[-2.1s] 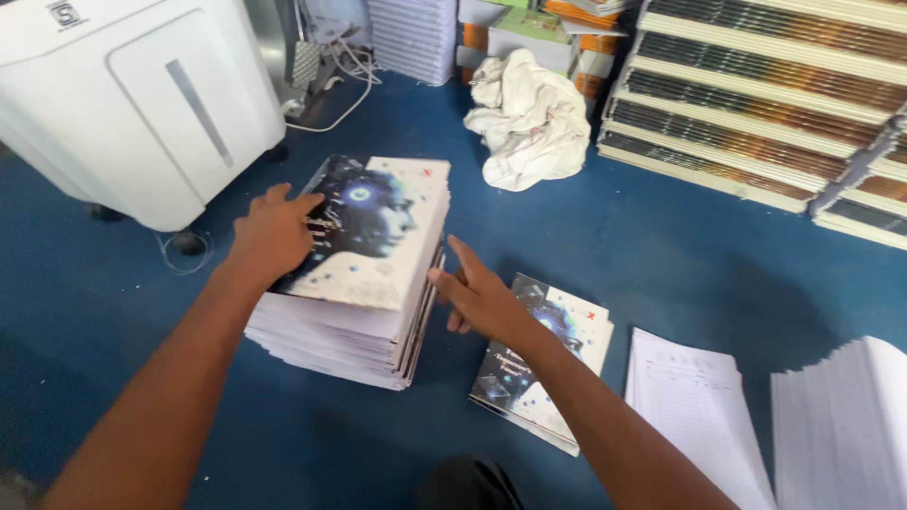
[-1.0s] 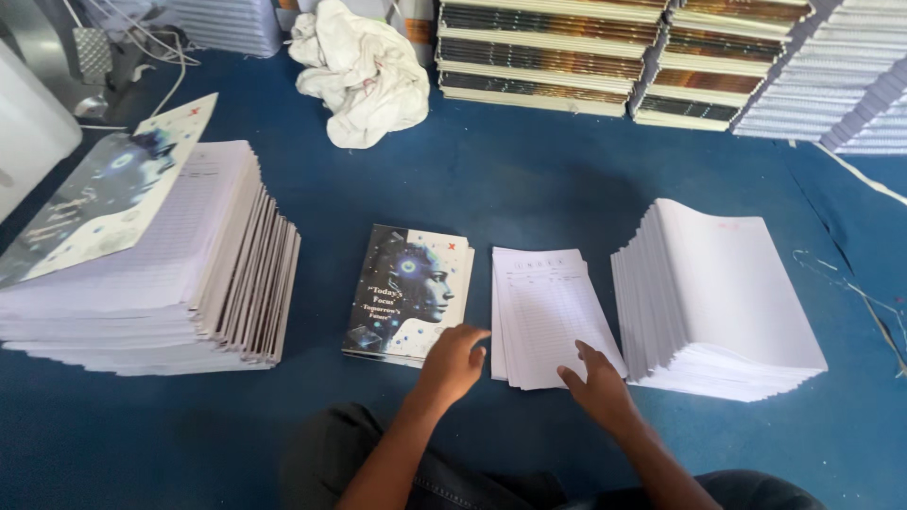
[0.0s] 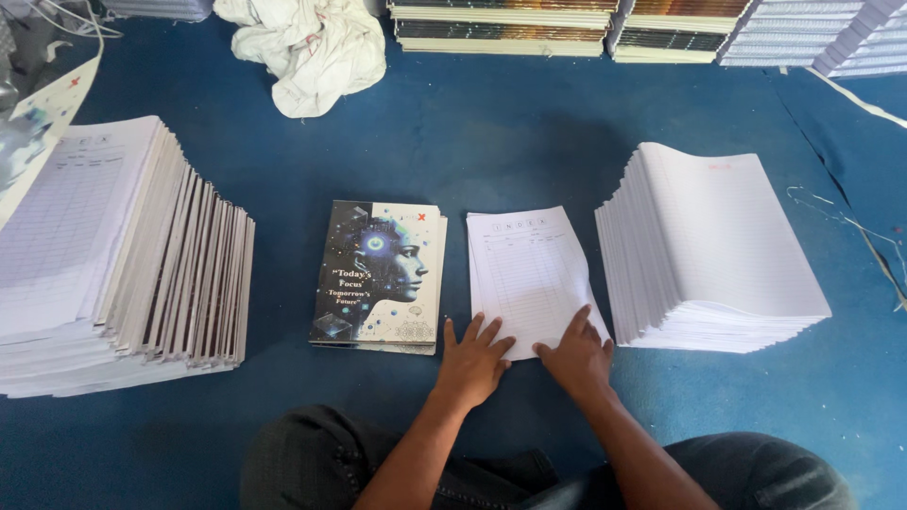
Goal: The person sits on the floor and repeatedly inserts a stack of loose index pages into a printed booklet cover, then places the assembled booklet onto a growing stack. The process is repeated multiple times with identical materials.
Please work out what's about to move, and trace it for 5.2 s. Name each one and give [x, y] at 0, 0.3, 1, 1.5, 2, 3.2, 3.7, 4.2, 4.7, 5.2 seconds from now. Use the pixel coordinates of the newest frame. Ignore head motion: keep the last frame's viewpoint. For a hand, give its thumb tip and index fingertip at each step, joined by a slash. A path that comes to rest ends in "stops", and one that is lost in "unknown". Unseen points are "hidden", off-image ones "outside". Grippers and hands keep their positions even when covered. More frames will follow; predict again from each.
folded index sheet: [533, 280] [525, 279] [505, 278] [494, 284] [496, 284] [504, 283] [504, 283] [504, 283] [504, 283] [479, 282]
bunch of folded lined pages: [731, 229] [731, 229] [731, 229] [731, 229] [731, 229] [683, 240] [671, 240] [624, 228] [578, 249] [569, 258]
left hand: [508, 363]/[512, 340] [495, 345]/[501, 321] [438, 310]/[419, 292] [394, 319]/[370, 299] [443, 307]/[437, 295] [638, 258]/[647, 274] [639, 252]/[639, 257] [575, 252]/[578, 242] [515, 272]/[518, 271] [438, 322]/[380, 301]
right hand: [537, 350]/[592, 308] [533, 341]/[553, 296] [524, 347]/[540, 315] [526, 337]/[543, 316] [647, 268]/[671, 234] [668, 270]/[678, 258] [694, 264]/[741, 263] [688, 249]/[699, 259] [611, 276]/[614, 260] [598, 278]/[602, 266]

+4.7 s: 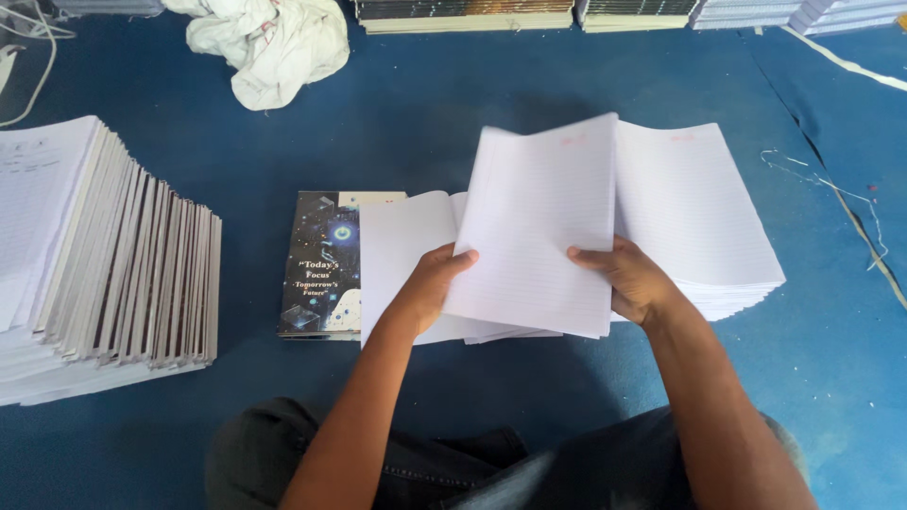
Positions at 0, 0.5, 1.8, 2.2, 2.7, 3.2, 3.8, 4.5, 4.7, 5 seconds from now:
folded index sheet: [418, 248] [446, 265] [476, 250] [469, 257] [478, 247] [471, 236] [474, 261] [491, 233] stops
bunch of folded lined pages: [539, 227] [535, 236] [536, 235] [523, 245] [535, 238] [540, 233] [558, 205] [511, 233] stops
left hand: [474, 254]/[481, 252] [408, 308]/[349, 292] [465, 256]/[458, 249] [455, 273]/[438, 268] [452, 272]/[429, 253] [423, 250]/[427, 240] [427, 241]/[442, 247] [425, 226]/[440, 221] [424, 221]/[438, 216] [425, 217]/[439, 213]
right hand: [566, 251]/[574, 235] [559, 254]/[566, 242] [535, 259]/[542, 247] [524, 274]/[531, 257] [527, 261]/[535, 251] [528, 254]/[537, 244] [539, 250]/[537, 239] [530, 252]/[525, 239] stops

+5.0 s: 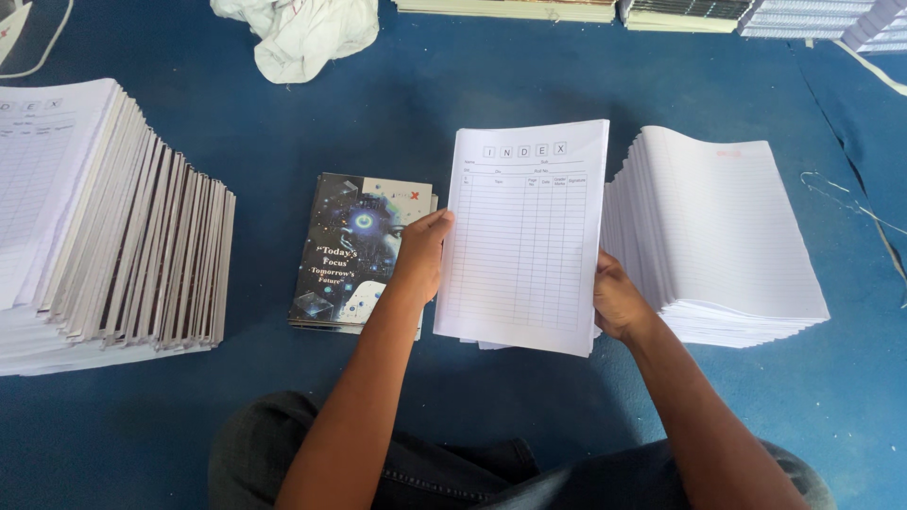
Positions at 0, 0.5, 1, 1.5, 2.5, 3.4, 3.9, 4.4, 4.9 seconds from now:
folded index sheet: [522, 235] [521, 238] [526, 237] [522, 245] [520, 267] [534, 292] [482, 286] [512, 229] [587, 184]
bunch of folded lined pages: [536, 235] [536, 238] [538, 237] [534, 245] [531, 266] [541, 291] [488, 286] [512, 229] [587, 184]
printed face booklet cover: [361, 251] [361, 251] [361, 251] [361, 251] [361, 251] [361, 255] [349, 239] [403, 223] [487, 238]
left hand: [450, 215]/[464, 212] [456, 215]/[470, 222] [471, 218]/[478, 221] [481, 224]/[486, 224] [477, 242]/[477, 246] [388, 330]/[387, 303] [379, 287]/[376, 279] [432, 301]/[435, 288] [422, 222]/[391, 178]
right hand: [563, 264]/[554, 248] [562, 269]/[554, 250] [563, 265]/[554, 256] [559, 255]/[543, 263] [548, 271]/[550, 260] [561, 294]/[566, 283] [503, 287]/[509, 276] [487, 246]/[478, 242] [550, 249]/[542, 250]

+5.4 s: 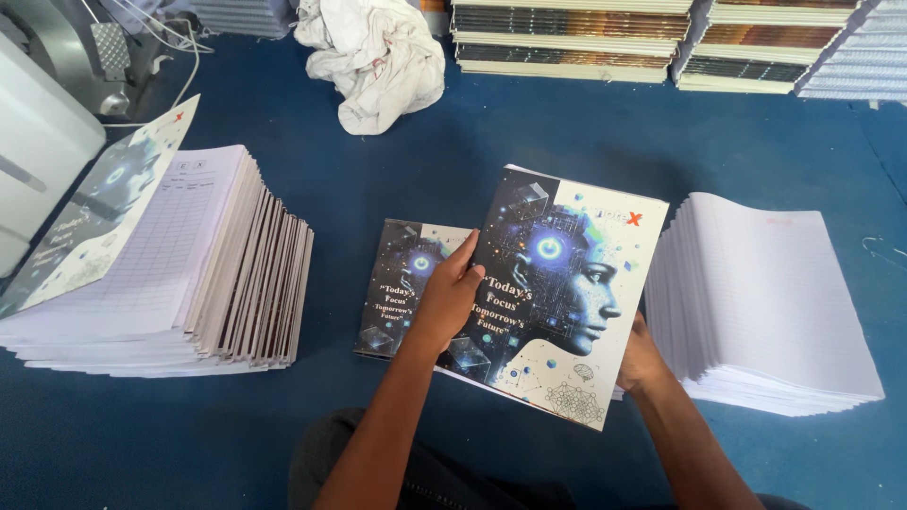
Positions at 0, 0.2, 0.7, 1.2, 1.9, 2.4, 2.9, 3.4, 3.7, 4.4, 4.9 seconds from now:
booklet with printed face cover: [102, 205] [102, 205] [102, 205] [102, 205] [102, 205] [102, 205] [102, 205] [90, 232] outside hidden hidden
printed face booklet cover: [556, 293] [558, 291] [559, 292] [551, 281] [540, 266] [497, 258] [441, 225] [290, 182] [159, 183] [123, 232] [121, 235]
left hand: [482, 266]/[477, 232] [483, 265]/[476, 230] [484, 265]/[477, 230] [483, 263]/[486, 231] [474, 244]/[484, 224] [433, 236]/[443, 217] [103, 196]/[101, 173] [73, 278]/[75, 252] outside/[23, 273] [20, 309]/[15, 305] [15, 308]/[7, 306]
right hand: [600, 315]/[607, 309] [598, 316]/[607, 306] [595, 319]/[602, 306] [594, 304]/[595, 299] [595, 288]/[585, 269] [551, 295]/[542, 272] [492, 260]/[490, 237] [358, 213]/[353, 193] [238, 201]/[236, 190] [182, 237]/[195, 237] [184, 244]/[214, 231]

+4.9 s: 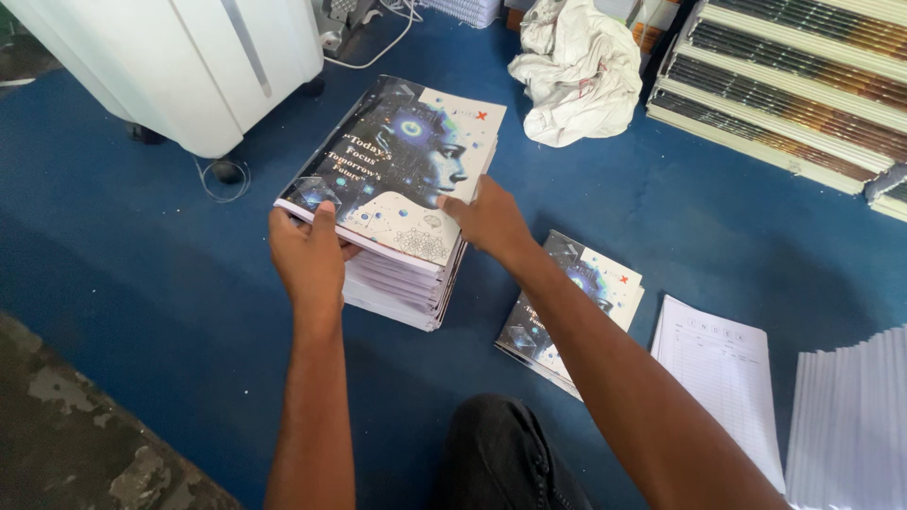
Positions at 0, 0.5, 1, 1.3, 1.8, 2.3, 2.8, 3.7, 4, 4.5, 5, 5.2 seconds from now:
printed face booklet cover: [397, 170] [398, 170] [401, 133] stops
folded index sheet: [717, 390] [717, 390] [717, 390] [717, 390] [717, 390] [716, 395] [711, 392] [719, 391] [724, 386] [685, 371] [689, 378] [691, 378]
left hand: [327, 204]/[310, 198] [335, 216]/[281, 182] [334, 209]/[316, 187] [398, 197]/[391, 179] [658, 320]/[661, 307] [654, 420]/[659, 395] [647, 424]/[653, 396] [644, 446]/[656, 432] [672, 408]/[650, 378] [613, 374]/[603, 349] [594, 360]/[585, 360] [584, 355]/[571, 356]
right hand: [441, 196]/[459, 193] [439, 206]/[468, 170] [498, 217]/[523, 188] [582, 276]/[601, 249] [717, 415]/[740, 392] [721, 454]/[771, 440] [697, 460]/[748, 439] [687, 450]/[745, 433] [682, 448]/[712, 404] [679, 447]/[704, 420] [687, 458]/[705, 425] [696, 459]/[715, 425]

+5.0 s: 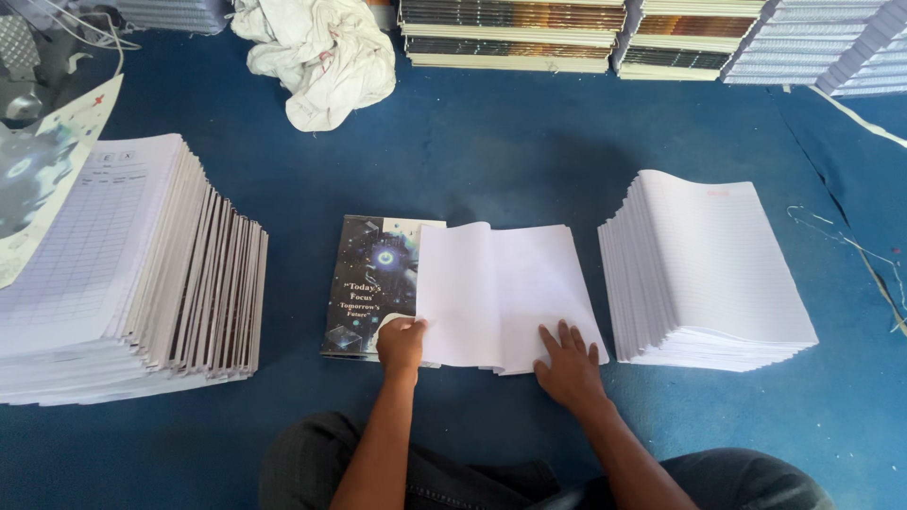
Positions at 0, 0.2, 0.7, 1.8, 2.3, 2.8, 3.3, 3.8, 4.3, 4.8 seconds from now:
folded index sheet: [499, 297] [500, 296] [498, 301] [520, 294] [520, 294] [520, 294] [520, 294] [520, 294] [501, 297] [494, 297]
bunch of folded lined pages: [723, 258] [723, 258] [723, 258] [677, 252] [672, 259] [646, 257] [605, 253] [579, 259] [576, 268] [567, 272]
left hand: [425, 320]/[420, 324] [415, 320]/[407, 326] [408, 331]/[392, 318] [653, 266]/[665, 289] [652, 278]/[654, 296] [629, 285]/[631, 287] [566, 288]/[571, 288] [479, 291]/[467, 288] [435, 334]/[381, 317] [413, 317]/[404, 289]
right hand: [539, 364]/[545, 326] [548, 360]/[554, 322] [560, 329]/[566, 301] [657, 293]/[672, 281] [680, 284]/[676, 276] [688, 288]/[710, 278] [667, 285]/[670, 287] [625, 293]/[628, 281] [615, 297]/[617, 288] [604, 297]/[605, 284]

